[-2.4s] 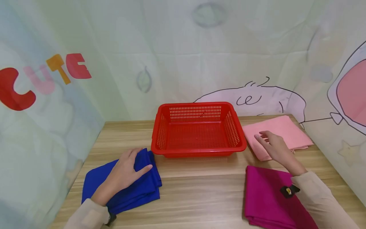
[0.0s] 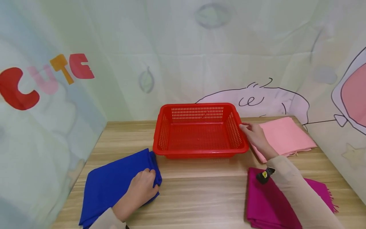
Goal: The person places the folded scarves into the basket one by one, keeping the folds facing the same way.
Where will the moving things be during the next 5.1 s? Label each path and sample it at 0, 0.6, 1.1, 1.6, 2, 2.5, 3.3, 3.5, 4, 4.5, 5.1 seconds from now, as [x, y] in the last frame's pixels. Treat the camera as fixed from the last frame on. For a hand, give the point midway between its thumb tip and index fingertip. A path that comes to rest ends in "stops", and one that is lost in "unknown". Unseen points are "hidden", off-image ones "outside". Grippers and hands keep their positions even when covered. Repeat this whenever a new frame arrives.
left hand: [148, 181] [147, 182] [148, 183] [148, 184] [148, 186] [149, 188] [151, 191] [151, 192] [152, 194] [152, 196] [154, 197]

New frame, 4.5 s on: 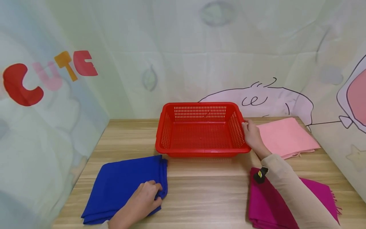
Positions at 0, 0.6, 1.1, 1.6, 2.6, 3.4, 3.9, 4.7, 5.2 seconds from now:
folded blue scarf: [126, 186] [127, 186] [130, 187] [132, 188] [137, 190] [141, 191] [145, 192] [148, 192] [151, 193]
left hand: [154, 194] [156, 195] [157, 197] [159, 198] [164, 201] [169, 204] [173, 204] [178, 204] [181, 205]

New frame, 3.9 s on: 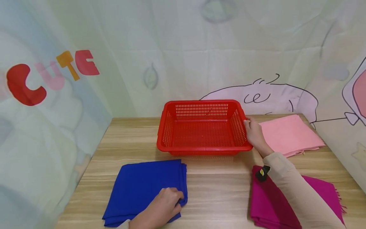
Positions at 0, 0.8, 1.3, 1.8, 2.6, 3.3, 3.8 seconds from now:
folded blue scarf: [146, 190] [150, 190] [153, 190] [156, 191] [163, 191] [168, 192] [171, 193]
left hand: [175, 202] [180, 202] [182, 203] [185, 204] [192, 206] [196, 207] [200, 209]

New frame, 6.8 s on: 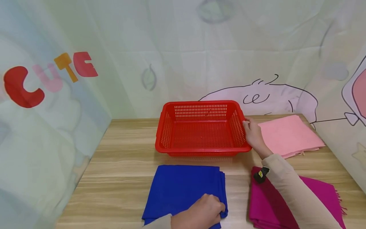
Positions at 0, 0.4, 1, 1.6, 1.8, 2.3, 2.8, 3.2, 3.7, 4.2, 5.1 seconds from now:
left hand: [215, 214] [214, 213] [216, 216] [216, 216] [208, 208] [193, 190] [178, 178] [165, 169] [153, 165] [149, 169] [153, 173]
right hand: [236, 119] [236, 119] [236, 120] [243, 124] [247, 129] [245, 145] [239, 157] [228, 171] [221, 180] [216, 187] [215, 188]

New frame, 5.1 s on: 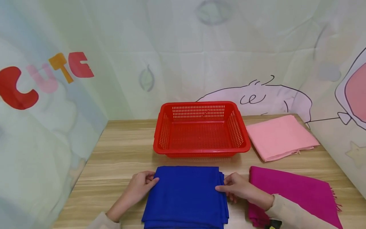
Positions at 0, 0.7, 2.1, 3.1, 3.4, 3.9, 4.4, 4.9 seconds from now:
folded blue scarf: [186, 196] [186, 196] [186, 196] [187, 196] [188, 197] [191, 196] [193, 195] [195, 193]
left hand: [151, 175] [152, 177] [152, 180] [154, 184] [154, 184] [155, 183] [155, 182] [157, 178]
right hand: [214, 188] [212, 187] [206, 187] [208, 187] [209, 188] [212, 186] [217, 186] [220, 181]

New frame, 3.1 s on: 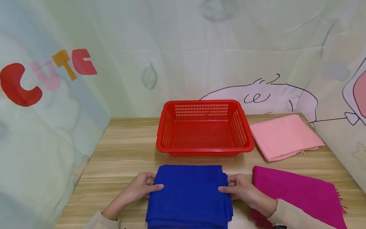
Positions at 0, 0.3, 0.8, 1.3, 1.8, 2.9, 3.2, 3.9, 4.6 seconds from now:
folded blue scarf: [190, 195] [191, 196] [193, 196] [196, 194] [198, 192] [202, 178] [203, 171] [203, 163] [204, 154]
left hand: [156, 182] [156, 183] [158, 182] [158, 180] [159, 177] [162, 162] [161, 156] [162, 148] [164, 140]
right hand: [210, 187] [212, 187] [214, 186] [220, 185] [223, 181] [230, 166] [235, 161] [228, 151] [227, 141]

